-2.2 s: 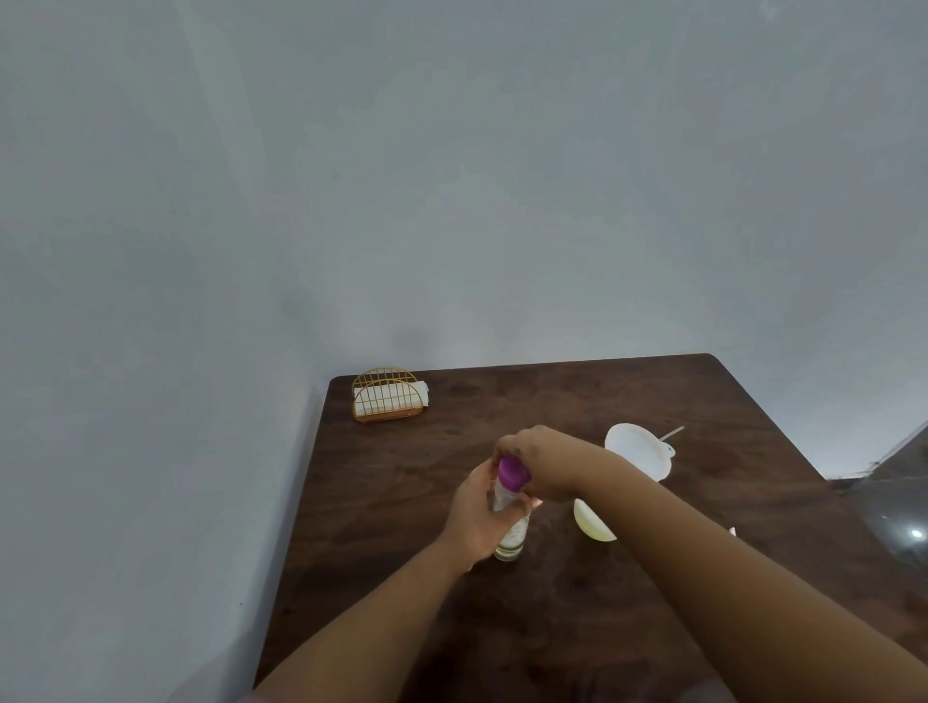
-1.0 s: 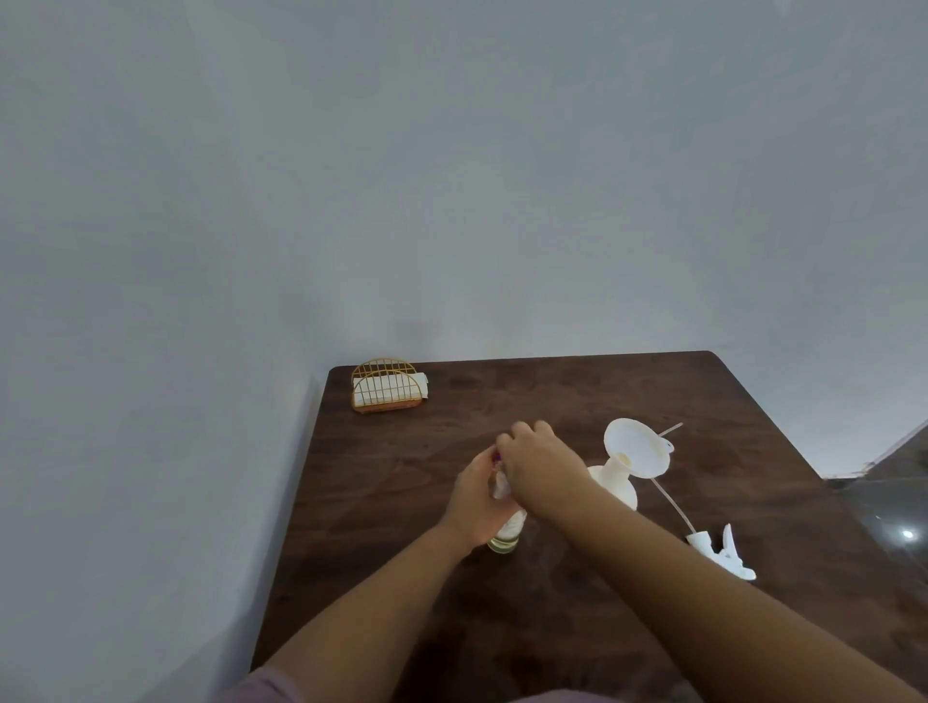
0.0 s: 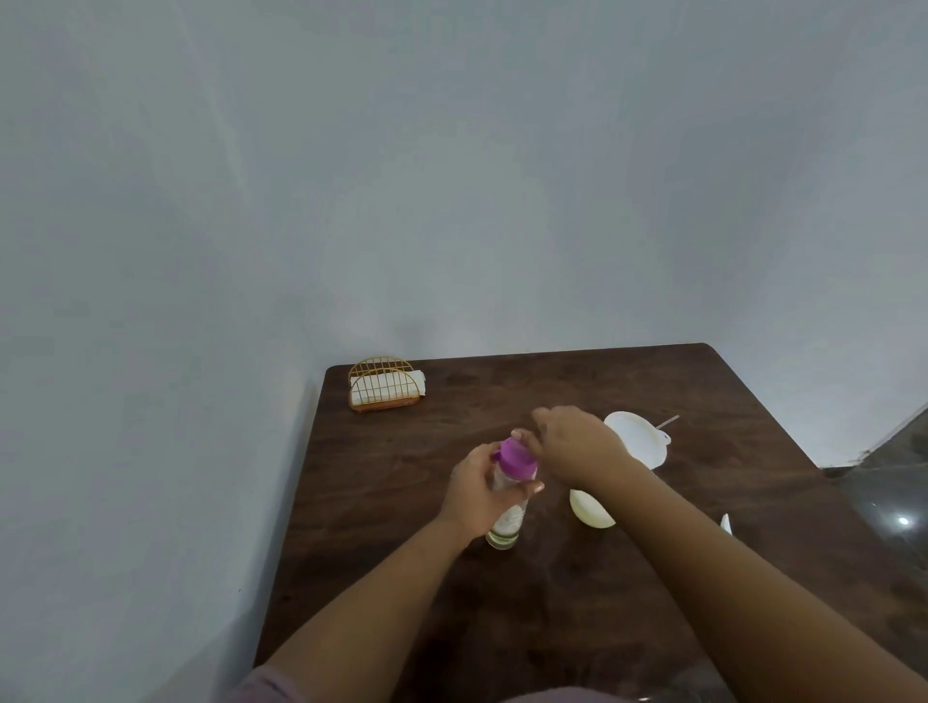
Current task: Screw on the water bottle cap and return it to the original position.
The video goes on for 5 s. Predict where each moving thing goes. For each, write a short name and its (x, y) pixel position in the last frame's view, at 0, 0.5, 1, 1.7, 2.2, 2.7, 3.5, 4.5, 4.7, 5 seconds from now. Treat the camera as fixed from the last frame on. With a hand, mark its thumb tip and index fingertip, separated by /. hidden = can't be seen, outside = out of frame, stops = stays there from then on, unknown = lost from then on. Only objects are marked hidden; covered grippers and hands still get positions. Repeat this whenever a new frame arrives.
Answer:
purple bottle cap: (516, 459) (507, 465) hidden hidden (514, 459) (505, 422) (465, 306) stops
clear water bottle: (508, 515) (503, 515) (506, 525) (508, 528) (508, 504) (502, 477) (464, 351) stops
left hand: (544, 488)/(511, 451) (529, 495)/(512, 460) (528, 508)/(518, 472) (530, 497)/(517, 468) (538, 518)/(503, 458) (507, 468)/(500, 449) (474, 333)/(458, 318) (465, 338)/(452, 322) (465, 337)/(451, 320) (466, 329)/(437, 309)
right hand: (515, 432)/(532, 431) (495, 436)/(526, 442) (491, 473)/(511, 466) (484, 453)/(503, 457) (491, 472)/(505, 428) (485, 456)/(502, 415) (457, 321)/(467, 306) (449, 325)/(470, 318) (448, 324)/(472, 314) (458, 320)/(488, 303)

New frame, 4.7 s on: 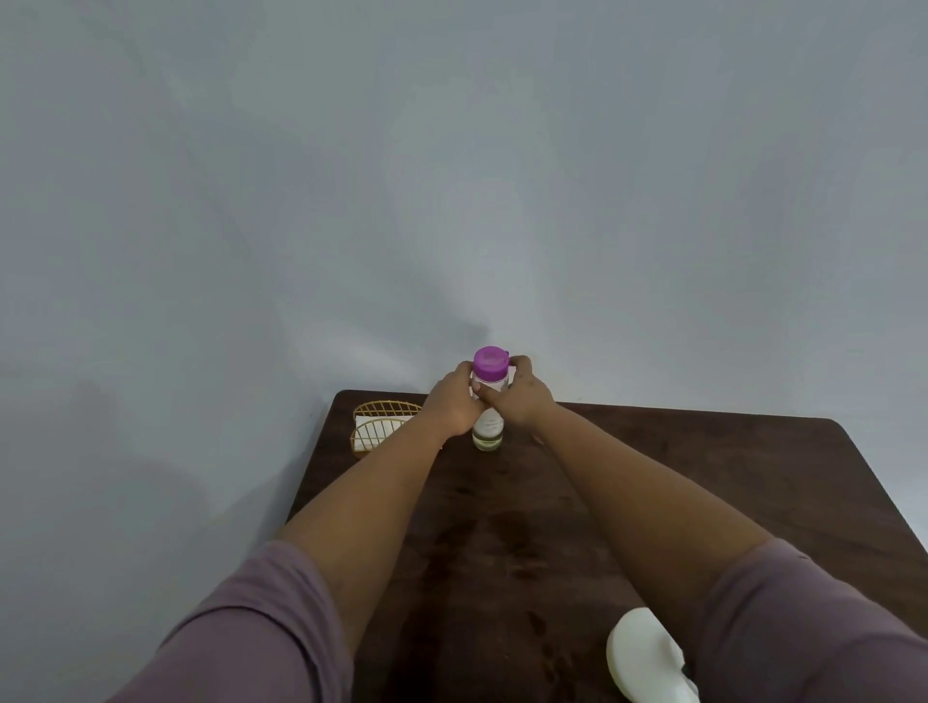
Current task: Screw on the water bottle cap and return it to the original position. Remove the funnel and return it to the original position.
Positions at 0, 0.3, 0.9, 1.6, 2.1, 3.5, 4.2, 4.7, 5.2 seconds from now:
white plastic funnel: (718, 664) (718, 664) (718, 664) (717, 649) (728, 627) (729, 635) (743, 634) (740, 631) (751, 613)
left hand: (493, 399)/(479, 370) (494, 394)/(461, 358) (624, 532)/(598, 479) (662, 631)/(651, 596) (677, 617)/(660, 590) (648, 613)/(651, 602) (649, 617)/(657, 609) (641, 621)/(649, 610) (659, 608)/(663, 607)
right hand: (471, 382)/(508, 364) (484, 384)/(531, 355) (661, 465)/(661, 459) (772, 620)/(751, 615) (777, 604)/(755, 594) (792, 633)/(772, 623) (813, 636)/(794, 628) (812, 638)/(790, 630) (820, 622)/(808, 626)

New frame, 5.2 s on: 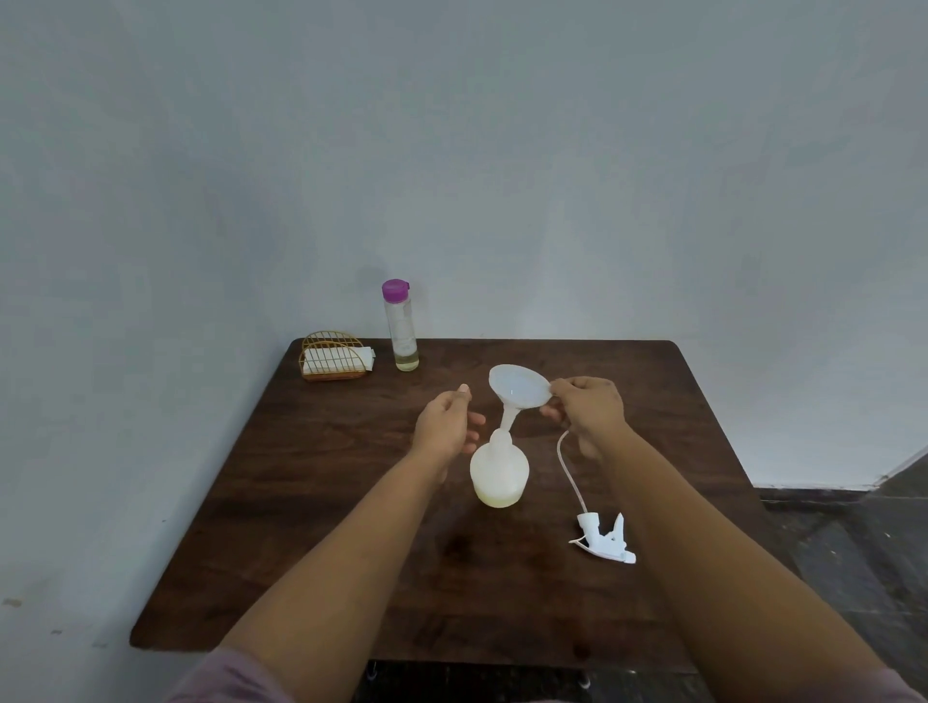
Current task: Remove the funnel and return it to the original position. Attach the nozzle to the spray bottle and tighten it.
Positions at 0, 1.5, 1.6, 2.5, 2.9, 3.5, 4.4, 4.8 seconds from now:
white plastic funnel: (519, 388) (461, 351) stops
white spray nozzle with tube: (605, 542) (605, 542) (605, 542) (605, 542) (605, 542) (568, 464) (585, 394) (578, 396)
left hand: (462, 385)/(473, 395) (453, 361)/(446, 341) (452, 363)/(445, 345) (480, 375)/(467, 361) (469, 398)/(460, 389) (448, 423)/(439, 408) (486, 390)/(495, 384) (495, 398)/(507, 394)
right hand: (555, 387)/(548, 390) (476, 349)/(477, 342) (475, 354)/(477, 348) (563, 388)/(557, 375) (568, 488)/(600, 474) (555, 470)/(568, 453) (584, 356)/(562, 384) (574, 359)/(551, 388)

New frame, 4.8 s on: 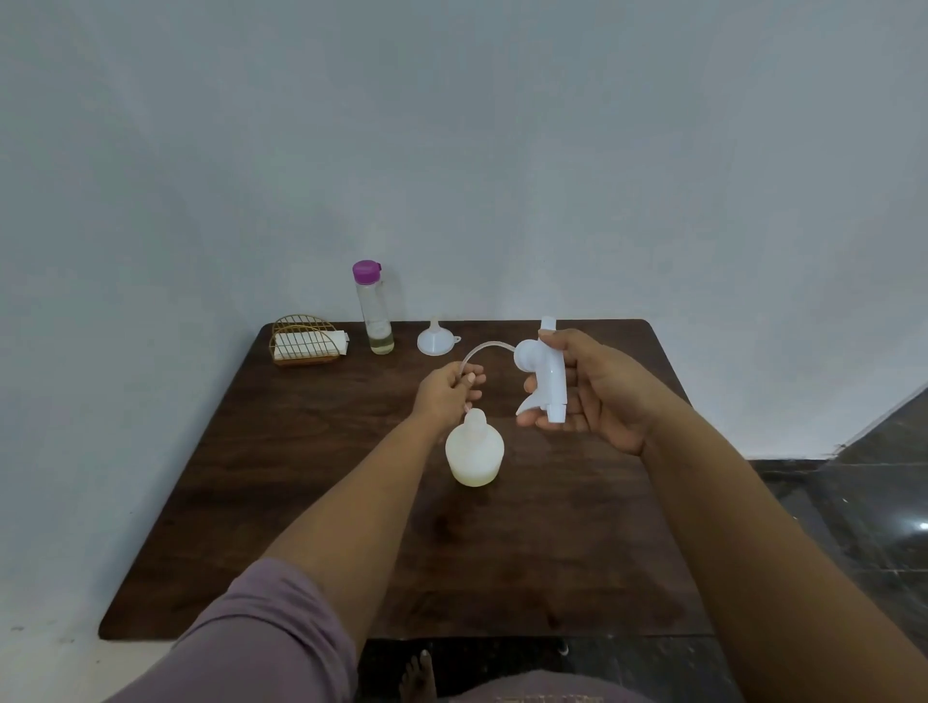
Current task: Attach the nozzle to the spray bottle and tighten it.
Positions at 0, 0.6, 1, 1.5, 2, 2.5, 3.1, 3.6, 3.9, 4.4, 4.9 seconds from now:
white spray nozzle with tube: (547, 373) (525, 383) (564, 337) (572, 344) (563, 360) (549, 358) (517, 376) (481, 405) (469, 415) (471, 427) (495, 419)
translucent white spray bottle: (474, 451) (474, 451) (474, 451) (474, 451) (474, 451) (474, 451) (476, 454) (479, 461) (481, 463) (489, 469) (491, 464)
left hand: (468, 379)/(480, 374) (472, 428)/(468, 405) (454, 413)/(451, 410) (463, 408)/(462, 409) (466, 413)/(463, 403) (463, 410)/(465, 382) (463, 422)/(469, 405) (481, 427)/(477, 416) (477, 434)/(477, 417) (482, 436)/(480, 411) (483, 428)/(480, 410)
right hand: (540, 335)/(518, 365) (516, 384)/(527, 387) (548, 325)/(548, 340) (556, 337)/(559, 356) (550, 357)/(556, 368) (541, 364)/(567, 375) (506, 377)/(524, 388) (484, 409)/(489, 402) (474, 414)/(472, 408) (468, 416)/(471, 414) (477, 425)/(477, 404)

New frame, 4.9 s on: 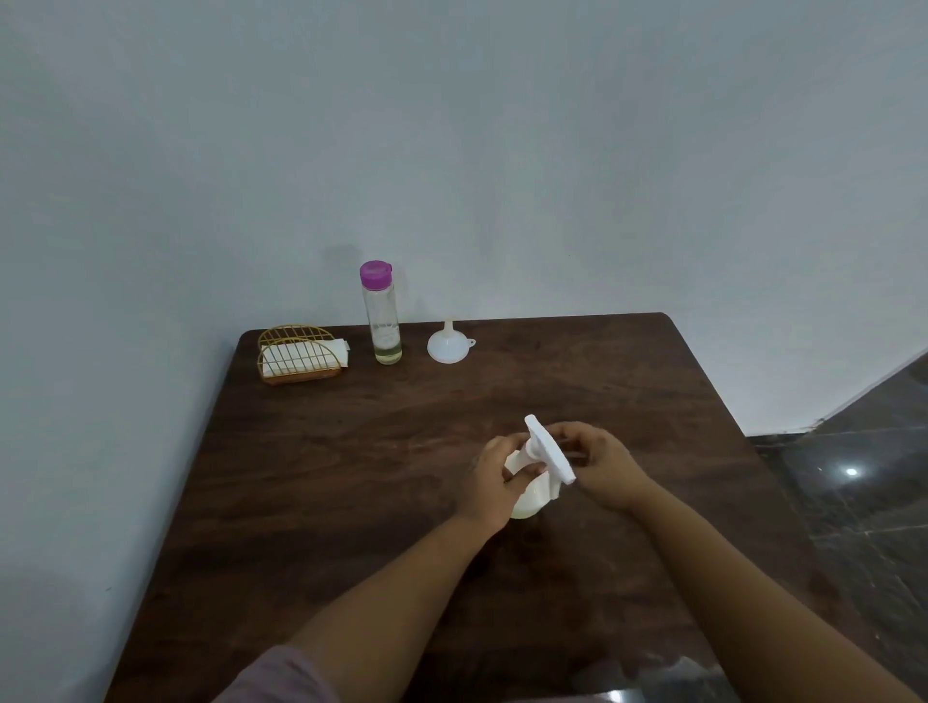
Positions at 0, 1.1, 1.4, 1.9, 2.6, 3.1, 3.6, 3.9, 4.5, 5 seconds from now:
white spray nozzle with tube: (547, 448) (537, 447) (535, 447) (539, 446) (537, 445) (527, 439) stops
left hand: (538, 462)/(530, 440) (524, 479)/(528, 442) (522, 474)/(526, 446) (529, 469)/(530, 441) (530, 470)/(529, 442) (527, 472)/(520, 440) (528, 477)/(514, 447) (526, 475)/(517, 446) (530, 476)/(531, 452) (536, 483)/(533, 454)
right hand: (542, 468)/(536, 440) (524, 459)/(546, 457) (531, 467)/(535, 433) (524, 464)/(543, 431) (532, 466)/(535, 440) (529, 460)/(528, 440) (515, 456)/(524, 436) (523, 456)/(527, 457) (527, 452)/(528, 443) (519, 463)/(522, 442)

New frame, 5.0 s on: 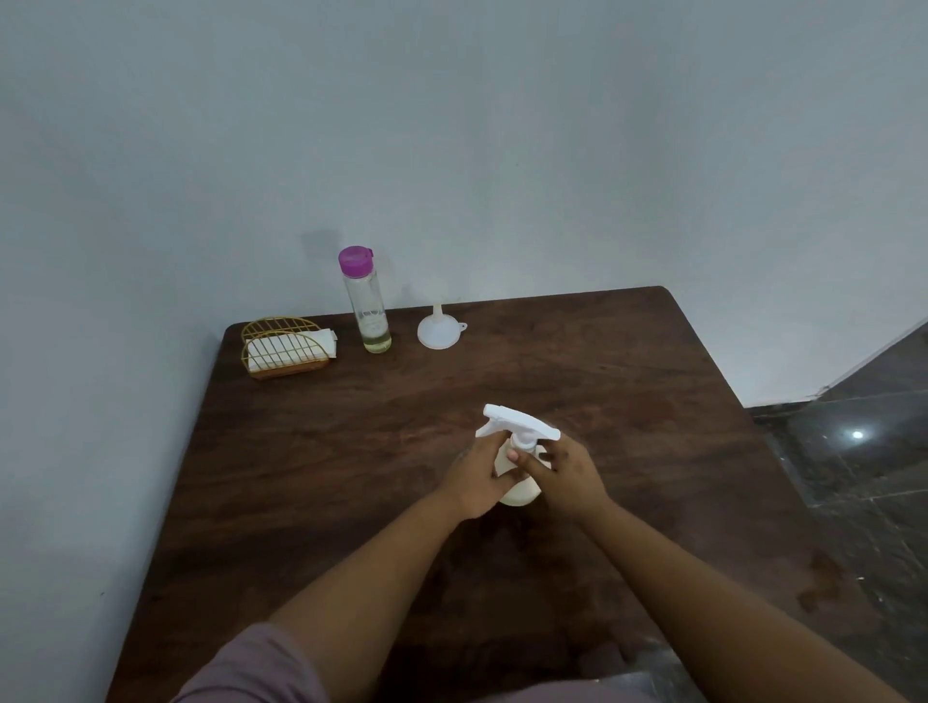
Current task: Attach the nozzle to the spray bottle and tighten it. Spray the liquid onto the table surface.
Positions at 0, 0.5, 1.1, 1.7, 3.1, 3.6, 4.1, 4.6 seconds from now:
white spray nozzle with tube: (519, 425) (554, 445) (563, 536) (625, 550) (587, 354) (556, 265) (524, 245) (525, 242)
translucent white spray bottle: (519, 478) (560, 552) (634, 655) (670, 681) (576, 449) (544, 332) (518, 295) (518, 293)
left hand: (529, 469)/(525, 440) (599, 551)/(557, 492) (679, 664)/(616, 595) (721, 702)/(646, 600) (602, 476)/(554, 403) (550, 344)/(518, 321) (509, 304)/(496, 289) (508, 308)/(498, 285)
right hand: (510, 451)/(512, 429) (522, 472)/(543, 444) (528, 551)/(550, 532) (576, 541)/(601, 533) (541, 446)/(565, 399) (531, 324)/(550, 303) (514, 293)/(531, 277) (512, 292)/(530, 275)

